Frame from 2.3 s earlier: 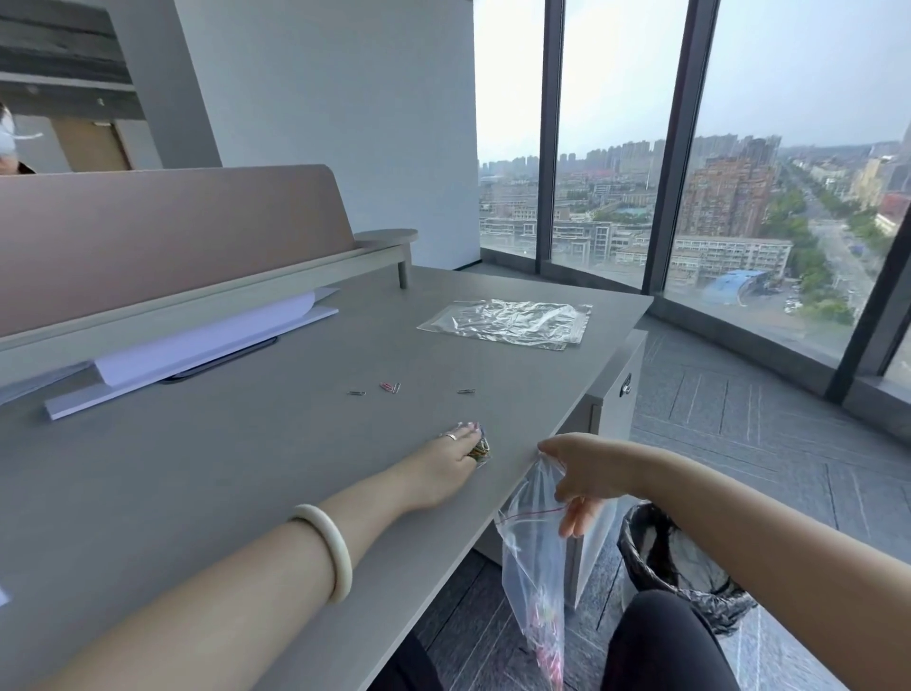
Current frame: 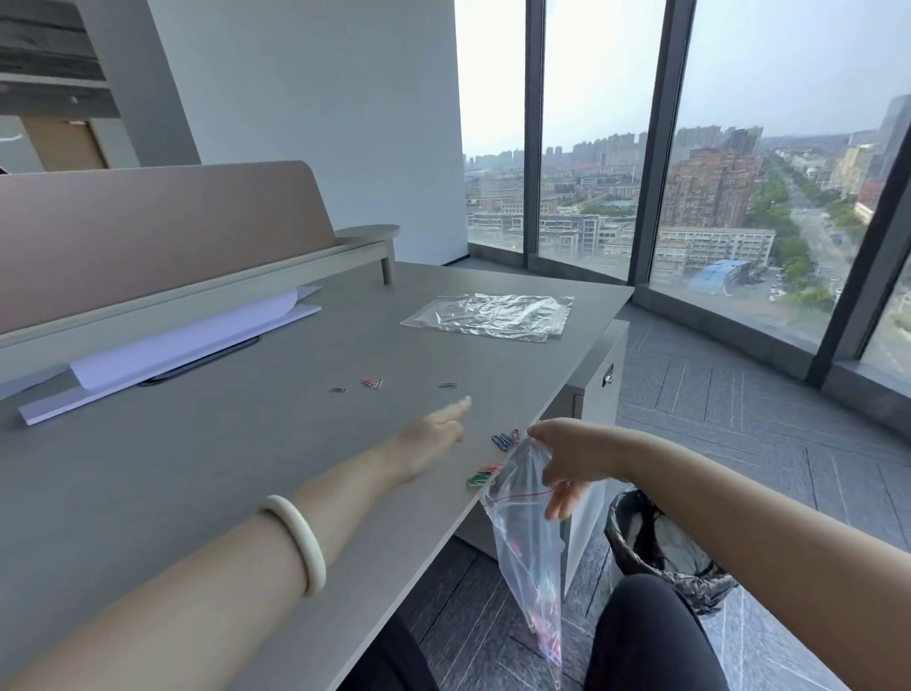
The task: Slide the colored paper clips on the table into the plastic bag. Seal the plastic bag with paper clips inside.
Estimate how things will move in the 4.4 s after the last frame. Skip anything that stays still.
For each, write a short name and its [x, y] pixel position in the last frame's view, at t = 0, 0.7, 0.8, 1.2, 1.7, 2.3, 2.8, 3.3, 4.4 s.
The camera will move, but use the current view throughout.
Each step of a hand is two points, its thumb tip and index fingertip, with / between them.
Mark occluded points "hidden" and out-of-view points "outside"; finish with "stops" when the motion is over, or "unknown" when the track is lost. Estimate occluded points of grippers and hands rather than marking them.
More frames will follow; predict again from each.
clear zip bag with red seal: [527, 549] [523, 550] [524, 548] [523, 548] [528, 534] [525, 524] [532, 527] [544, 543] [603, 488]
bunch of colored paper clips: [492, 459] [500, 448] [502, 445] [538, 631] [538, 603] [531, 582] [544, 598] [564, 621] [590, 584]
left hand: [464, 436]/[481, 400] [476, 443]/[484, 412] [477, 440]/[487, 410] [476, 449]/[507, 433] [445, 388]/[444, 369] [375, 384]/[351, 372] [497, 438]/[503, 411] [508, 443]/[525, 408] [537, 385]/[525, 392]
right hand: [544, 480]/[530, 460] [538, 481]/[523, 459] [528, 459]/[528, 450] [544, 484]/[529, 459] [535, 446]/[538, 437] [547, 455]/[531, 403] [533, 442]/[536, 436] [564, 446]/[567, 439] [696, 391]/[689, 391]

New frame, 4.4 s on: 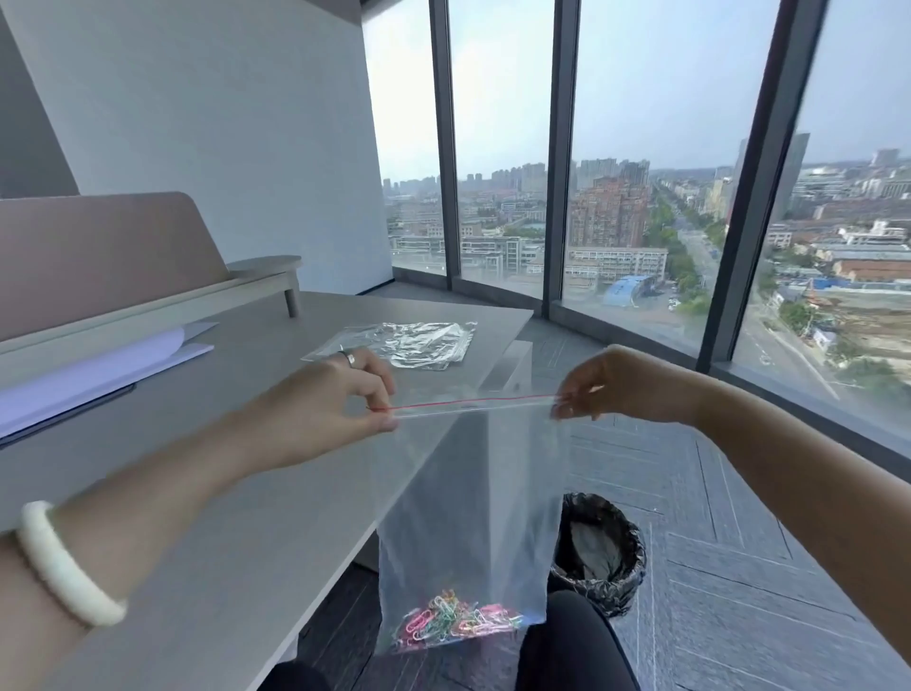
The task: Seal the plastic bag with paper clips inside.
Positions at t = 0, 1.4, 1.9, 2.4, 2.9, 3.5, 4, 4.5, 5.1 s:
clear zip bag with red seal: [467, 520] [180, 356] [174, 356] [181, 354] [182, 352] [176, 355] [184, 356] stops
bunch of colored paper clips: [455, 621] [192, 436] [182, 436] [188, 436] [188, 437] [185, 441] [189, 440] stops
left hand: [401, 424]/[384, 434] [54, 267]/[43, 258] [46, 264]/[40, 265] [57, 251]/[60, 260] [90, 247]/[91, 253] [87, 240]/[86, 247] [121, 242]/[122, 249] [142, 242]/[144, 238] [146, 243]/[142, 245]
right hand: [551, 415]/[545, 416] [94, 262]/[89, 221] [59, 259]/[67, 262] [69, 254]/[74, 251] [117, 245]/[117, 249] [128, 237]/[138, 242] [141, 243]/[146, 248] [159, 243]/[160, 246] [177, 249]/[181, 250]

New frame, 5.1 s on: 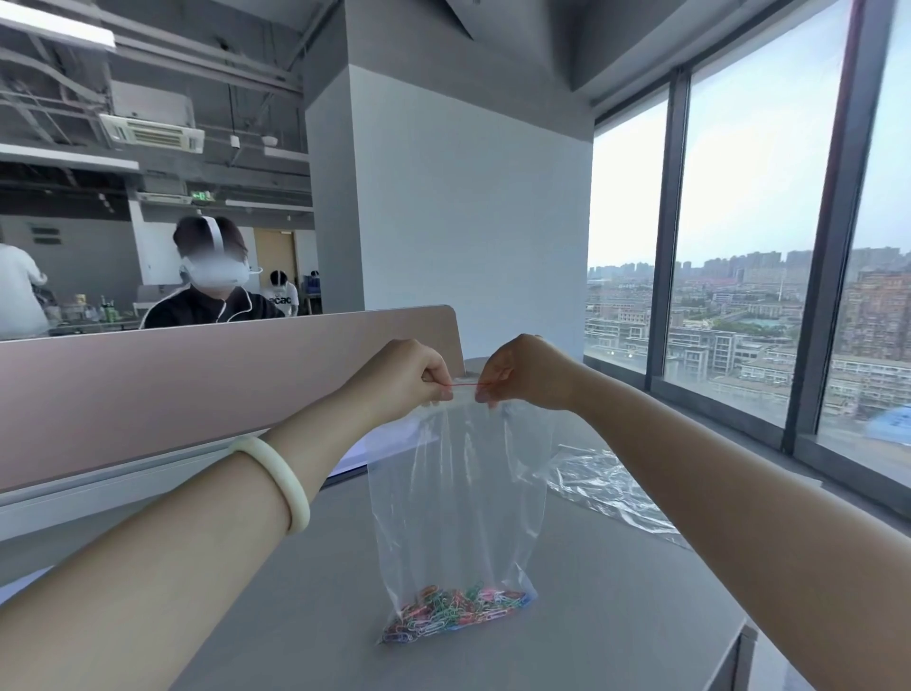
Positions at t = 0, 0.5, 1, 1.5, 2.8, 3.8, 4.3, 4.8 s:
bunch of colored paper clips: [455, 610] [457, 612] [459, 611] [467, 611] stops
left hand: [453, 392]/[448, 393] [462, 393]/[458, 388] [466, 388]/[464, 392] [491, 390]/[488, 395] [522, 388]/[517, 390] [527, 393]/[521, 395] [504, 393]/[499, 396] [502, 395]/[494, 395]
right hand: [474, 399]/[476, 399] [477, 393]/[481, 396] [489, 394]/[492, 397] [505, 392]/[507, 396] [547, 389]/[547, 390] [535, 386]/[536, 390] [542, 390]/[541, 392] [518, 391]/[520, 396]

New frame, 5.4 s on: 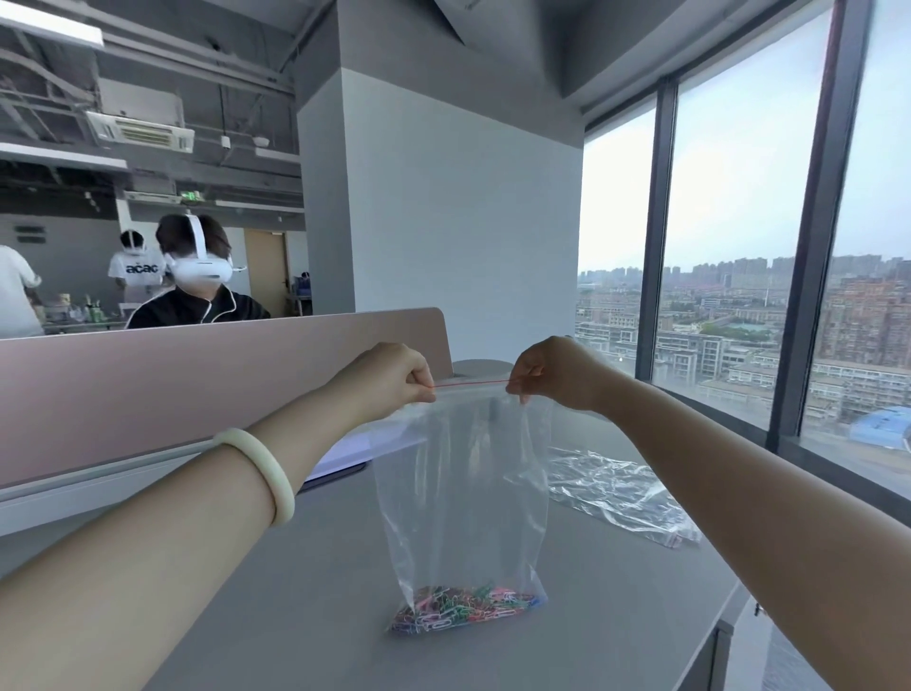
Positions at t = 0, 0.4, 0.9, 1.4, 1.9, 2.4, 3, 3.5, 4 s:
clear zip bag with red seal: [464, 503] [468, 501] [421, 483] [415, 496] [416, 497] [414, 501] stops
bunch of colored paper clips: [461, 608] [470, 604] [417, 585] [414, 594] [415, 597] [409, 594] stops
left hand: [436, 393]/[432, 395] [399, 392]/[392, 400] [349, 369]/[348, 376] [349, 397]/[350, 396] [354, 405]/[350, 402] [347, 407]/[345, 404] [344, 405]/[340, 410] [356, 402]/[353, 405] [358, 397]/[356, 401]
right hand: [507, 388]/[513, 393] [514, 385]/[518, 392] [475, 369]/[474, 375] [491, 396]/[482, 387] [479, 397]/[479, 383] [372, 397]/[376, 399] [351, 400]/[353, 404] [358, 407]/[360, 407] [376, 402]/[377, 403]

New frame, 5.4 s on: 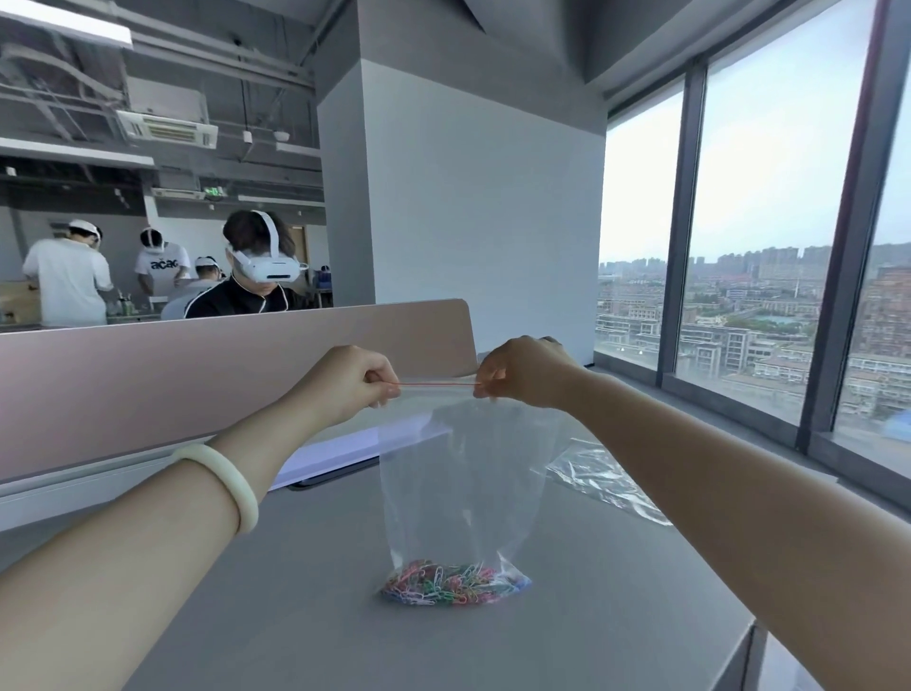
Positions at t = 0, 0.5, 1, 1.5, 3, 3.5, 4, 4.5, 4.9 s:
left hand: [397, 390]/[394, 395] [398, 383]/[397, 388] [390, 390]/[389, 391] [456, 396]/[446, 401] [465, 385]/[462, 391] [469, 385]/[468, 392] [400, 396]/[394, 403] [440, 383]/[404, 335] [665, 539]/[654, 493]
right hand: [474, 385]/[475, 389] [506, 375]/[512, 376] [510, 400]/[513, 393] [510, 399]/[525, 389] [492, 384]/[494, 384] [519, 379]/[518, 384] [541, 389]/[544, 395] [545, 387]/[545, 367] [667, 466]/[663, 456]

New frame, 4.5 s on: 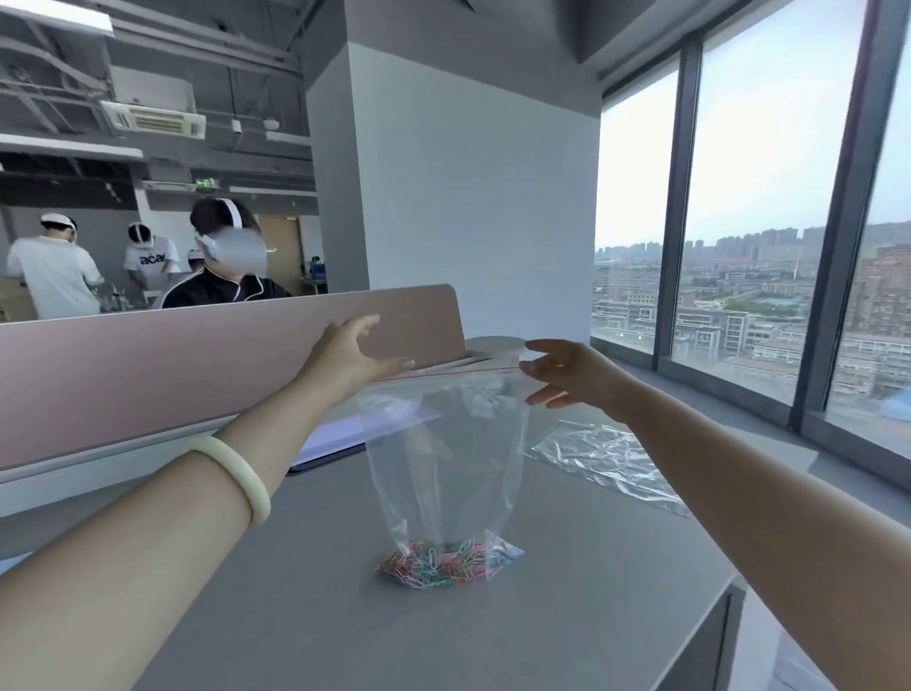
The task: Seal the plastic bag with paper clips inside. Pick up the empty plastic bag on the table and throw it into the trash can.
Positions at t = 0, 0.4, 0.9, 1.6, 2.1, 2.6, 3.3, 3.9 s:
empty clear plastic bag: [605, 460] [605, 460] [634, 462] [635, 459] [676, 430] [731, 550] outside outside
left hand: [415, 364]/[381, 318] [637, 511]/[628, 468] [613, 474]/[611, 475] [620, 476]/[611, 475] [656, 407]/[656, 419] [649, 437]/[651, 457] outside outside
right hand: [520, 366]/[523, 347] [643, 442]/[641, 432] [697, 474]/[693, 465] [710, 480]/[704, 472] [767, 466]/[761, 469] [791, 485]/[791, 487] outside outside

